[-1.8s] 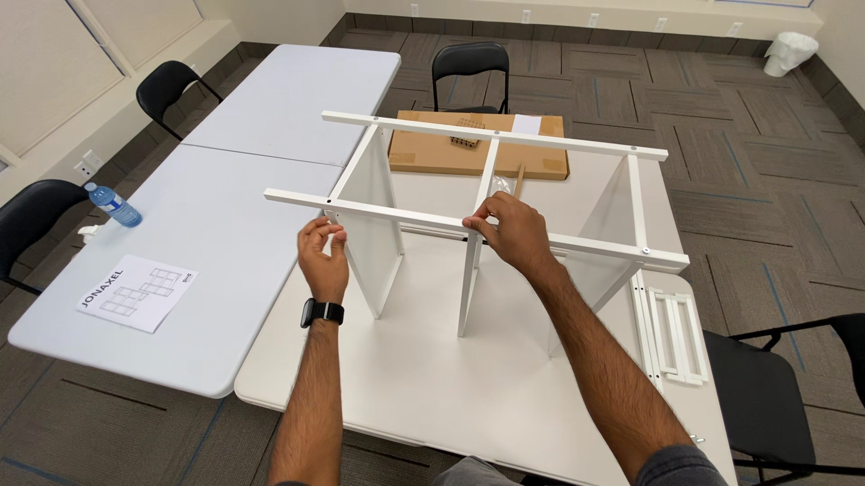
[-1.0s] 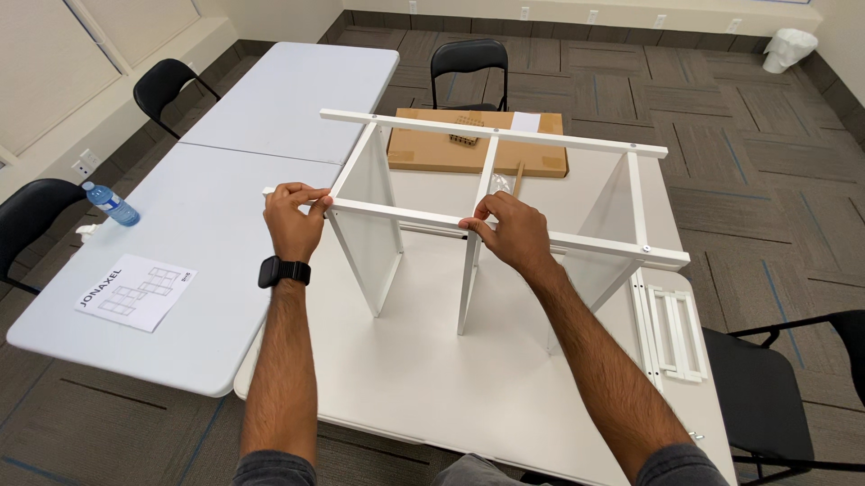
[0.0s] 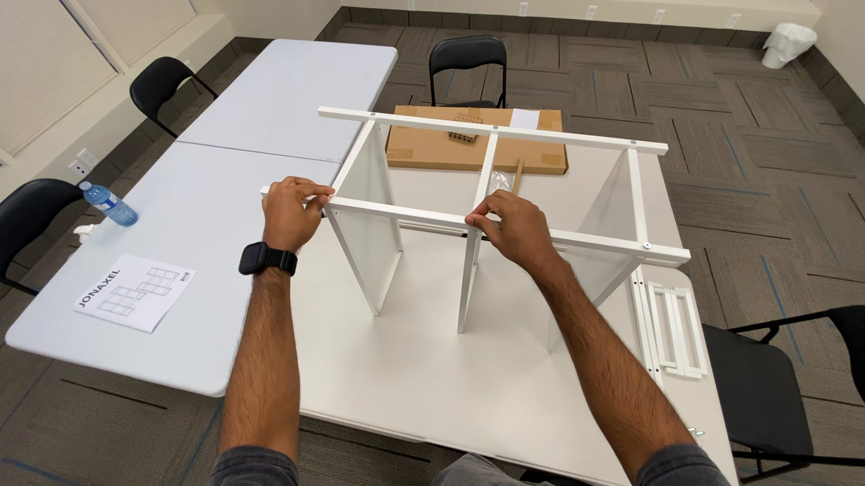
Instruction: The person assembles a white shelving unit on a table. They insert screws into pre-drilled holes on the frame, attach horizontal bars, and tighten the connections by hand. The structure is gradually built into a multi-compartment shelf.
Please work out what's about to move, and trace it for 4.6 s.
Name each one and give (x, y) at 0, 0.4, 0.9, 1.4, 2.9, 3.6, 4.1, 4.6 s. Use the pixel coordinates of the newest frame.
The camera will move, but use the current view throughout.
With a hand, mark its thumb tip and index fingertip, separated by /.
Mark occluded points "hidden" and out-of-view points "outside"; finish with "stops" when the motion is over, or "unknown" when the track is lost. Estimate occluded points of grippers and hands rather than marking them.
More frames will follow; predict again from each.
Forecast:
right hand: (471, 218)/(478, 218) (471, 219)/(478, 219) (466, 218)/(482, 220) (468, 218)/(481, 219) (462, 222)/(479, 220) (464, 222)/(480, 220) (529, 210)/(532, 210) (673, 224)/(689, 203)

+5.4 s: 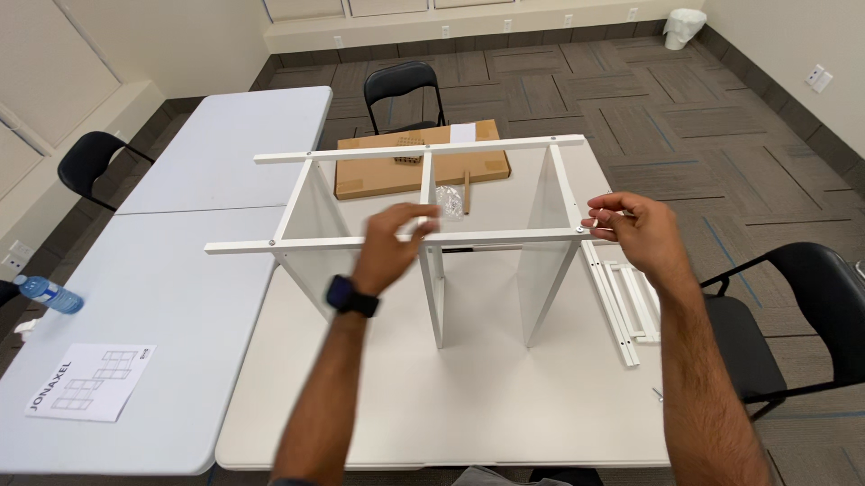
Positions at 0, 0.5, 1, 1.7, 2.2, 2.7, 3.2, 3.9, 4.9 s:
left hand: (436, 224)/(441, 212) (580, 243)/(583, 219) (580, 239)/(579, 225) (581, 239)/(581, 224) (580, 240)/(585, 218) (578, 239)/(592, 218) (568, 244)/(573, 232) (564, 256)/(578, 222) (560, 257)/(577, 223)
right hand: (601, 212)/(592, 204) (606, 226)/(602, 221) (606, 225)/(607, 217) (600, 227)/(600, 224) (600, 225)/(601, 221) (593, 238)/(590, 226) (568, 247)/(574, 242) (588, 207)/(592, 207) (591, 226)/(604, 239)

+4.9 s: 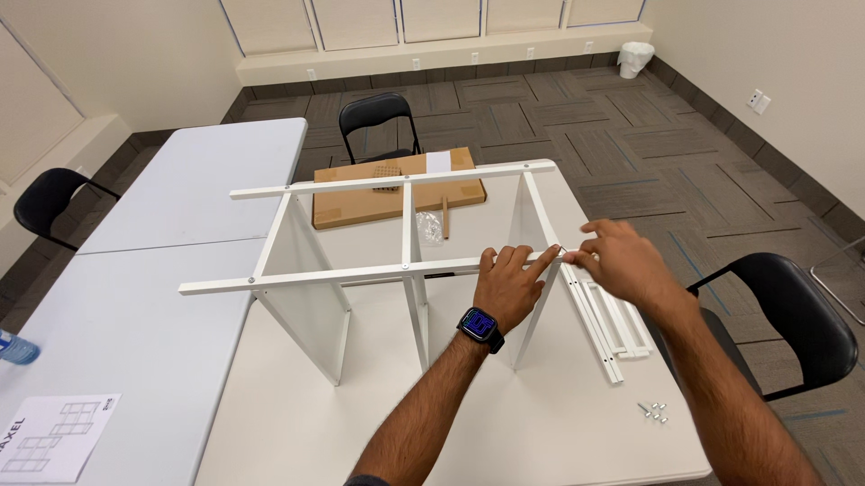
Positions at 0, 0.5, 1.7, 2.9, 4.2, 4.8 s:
small metal hex key: (566, 251) hidden hidden (519, 223) (421, 244) (406, 256)
left hand: (540, 282)/(554, 249) (542, 284)/(554, 251) (545, 265)/(538, 252) (542, 270)/(519, 251) (409, 264)/(410, 261) (404, 262)/(406, 261)
right hand: (568, 253)/(581, 264) (552, 237)/(554, 240) (540, 268)/(547, 254) (521, 230)/(521, 222) (407, 250)/(414, 241) (405, 258)/(404, 253)

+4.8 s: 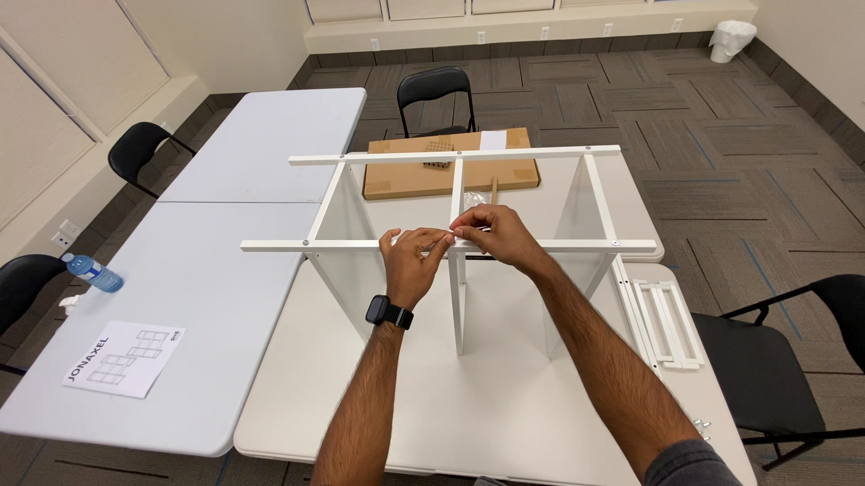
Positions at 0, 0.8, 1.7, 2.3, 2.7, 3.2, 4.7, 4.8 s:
left hand: (452, 235)/(454, 235) (452, 249)/(453, 240) (453, 260)/(447, 243) (452, 260)/(449, 238) (452, 262)/(445, 252) (452, 259)/(450, 238) stops
right hand: (453, 232)/(452, 226) (454, 238)/(454, 234) (441, 250)/(448, 239) (460, 230)/(469, 231) (429, 250)/(436, 254) (469, 248)/(475, 236) (456, 244)/(470, 257) (455, 244)/(466, 257)

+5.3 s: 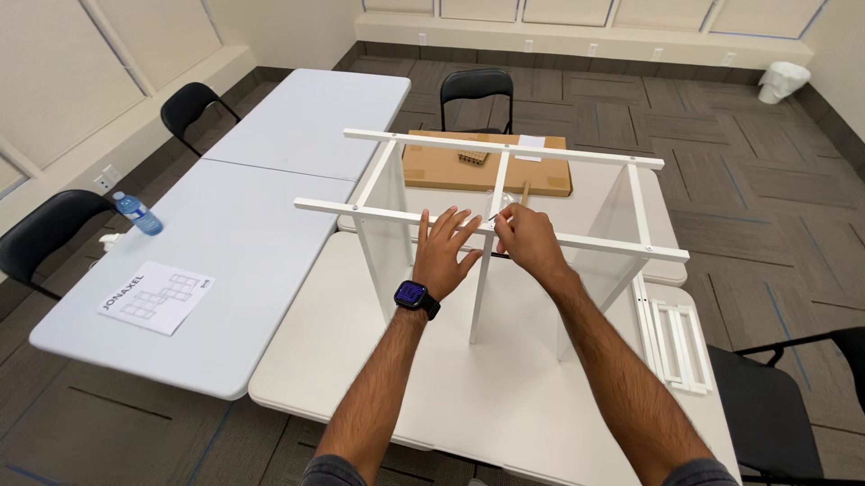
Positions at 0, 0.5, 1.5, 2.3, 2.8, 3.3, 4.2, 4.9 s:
white metal shelving unit: (491, 232) (486, 240) (459, 225) (454, 220) (456, 221) (454, 220) (455, 220) (465, 224)
small metal hex key: (492, 219) (455, 239) hidden hidden hidden (358, 201) (353, 196) (365, 204)
left hand: (481, 250)/(481, 218) (394, 250)/(384, 223) (357, 216)/(363, 202) (353, 216)/(358, 209) (354, 216)/(361, 206) (353, 215)/(360, 203) (355, 219)/(356, 201) (362, 224)/(352, 207)
right hand: (497, 220)/(499, 227) (462, 239)/(458, 233) (359, 200)/(363, 202) (340, 192)/(347, 200) (336, 203)/(351, 217) (358, 197)/(381, 208) (348, 220)/(353, 193) (350, 221)/(377, 205)

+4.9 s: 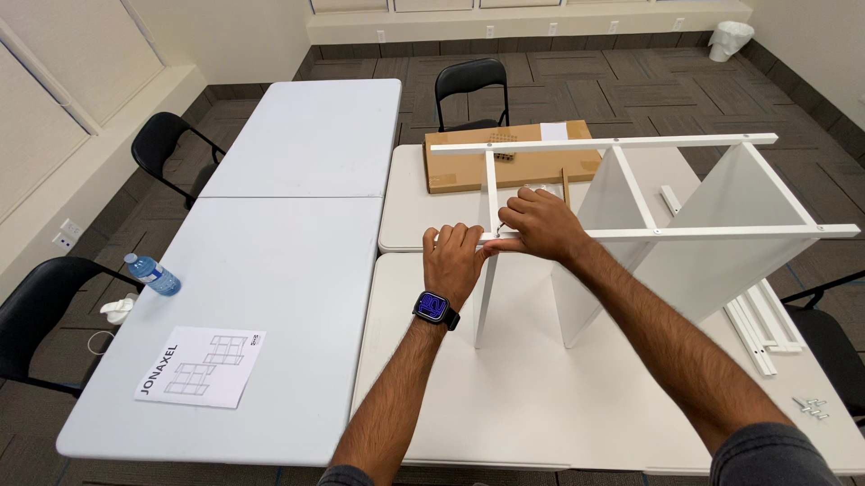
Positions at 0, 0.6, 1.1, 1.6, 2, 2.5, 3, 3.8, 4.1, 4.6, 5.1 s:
small metal hex key: (500, 227) (498, 230) (563, 198) (625, 169) (632, 180) (630, 183) (640, 177) hidden hidden hidden hidden
left hand: (495, 249)/(477, 232) (485, 243)/(468, 242) (483, 245)/(466, 245) (491, 247)/(464, 244) (489, 245)/(465, 243) (489, 243)/(465, 243) (495, 245)/(467, 241) (600, 325)/(606, 310) (691, 350)/(700, 341) (723, 350)/(731, 342) (590, 328)/(569, 319)
right hand: (487, 249)/(513, 226) (490, 247)/(507, 231) (495, 232)/(503, 229) (596, 182)/(632, 175) (622, 205)/(637, 193) (621, 208)/(634, 199) (627, 188)/(643, 192) (780, 321)/(765, 331) (787, 366)/(776, 370) (762, 362)/(765, 360) (679, 318)/(681, 321)

